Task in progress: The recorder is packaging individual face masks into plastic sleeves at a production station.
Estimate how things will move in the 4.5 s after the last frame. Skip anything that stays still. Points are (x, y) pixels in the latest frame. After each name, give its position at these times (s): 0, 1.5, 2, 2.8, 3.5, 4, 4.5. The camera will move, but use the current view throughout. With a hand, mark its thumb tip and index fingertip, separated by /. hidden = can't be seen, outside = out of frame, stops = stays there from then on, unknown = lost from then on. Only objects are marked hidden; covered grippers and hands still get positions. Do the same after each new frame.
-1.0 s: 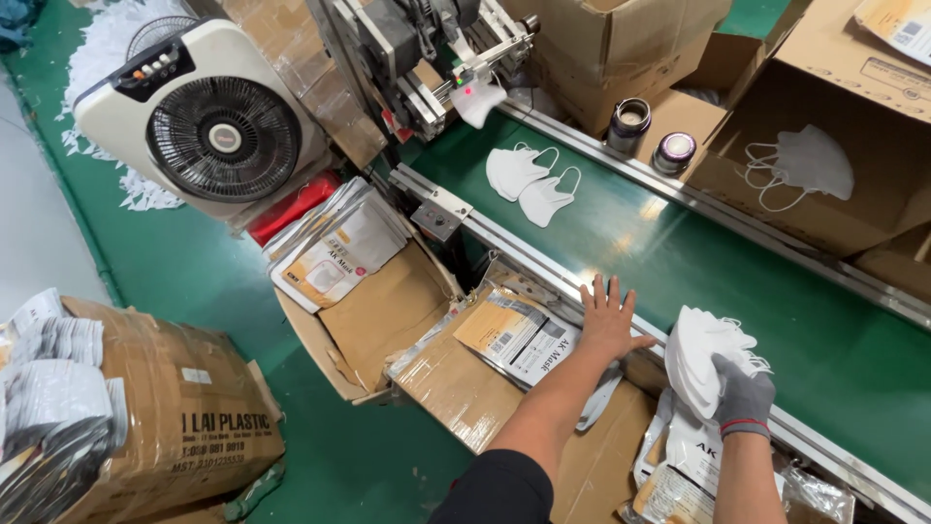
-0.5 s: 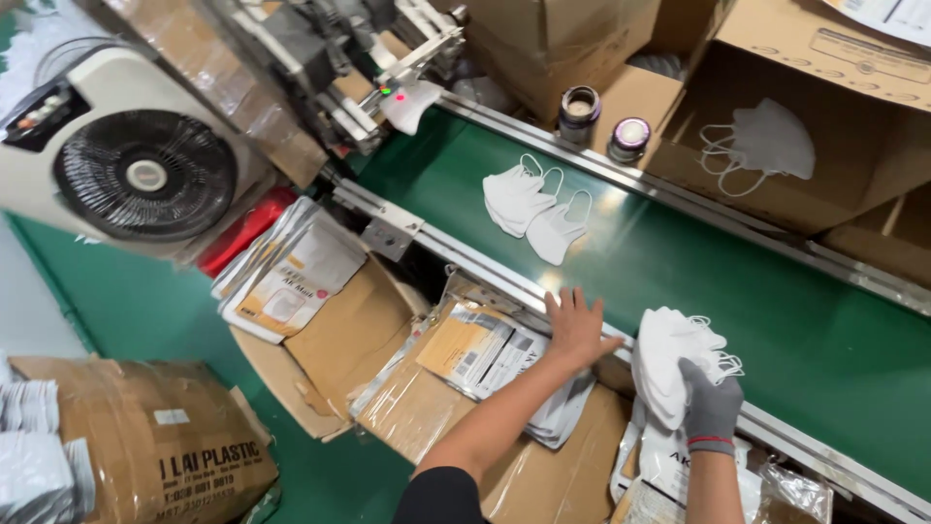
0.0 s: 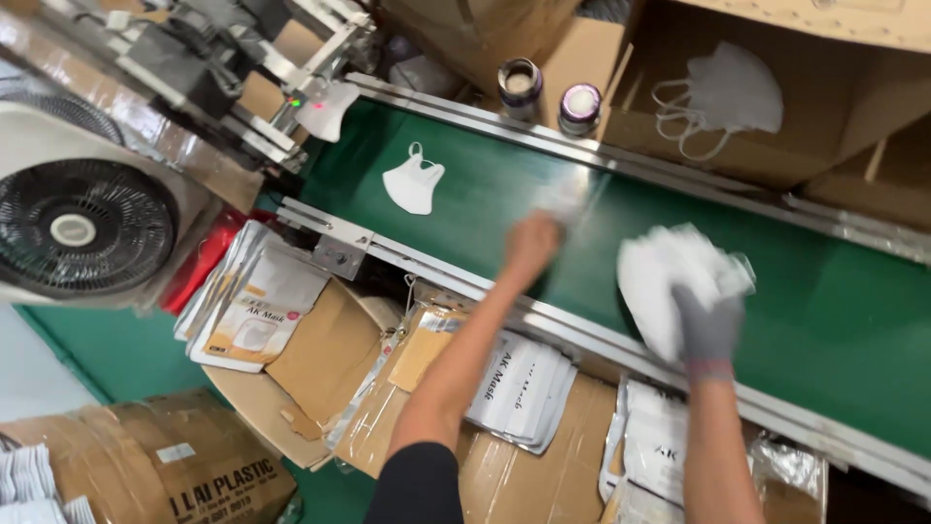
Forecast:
thick stack of white face masks: (672, 287) (580, 332) (565, 355) (532, 365) hidden hidden hidden
white and orange AK Mask plastic sleeve: (480, 371) (480, 371) (480, 371) (478, 380) (555, 363) (523, 436) (516, 428)
left hand: (560, 235)/(548, 218) (482, 383)/(472, 377) (505, 355)/(506, 353) (505, 385)/(508, 381) (553, 416)/(576, 431) (526, 391)/(528, 386) (501, 364)/(498, 367)
right hand: (662, 287)/(684, 267) (585, 330)/(598, 304) (580, 360)/(580, 342) (537, 381)/(557, 361) (577, 392)/(582, 362) (555, 424)/(577, 408) (545, 516)/(549, 515)

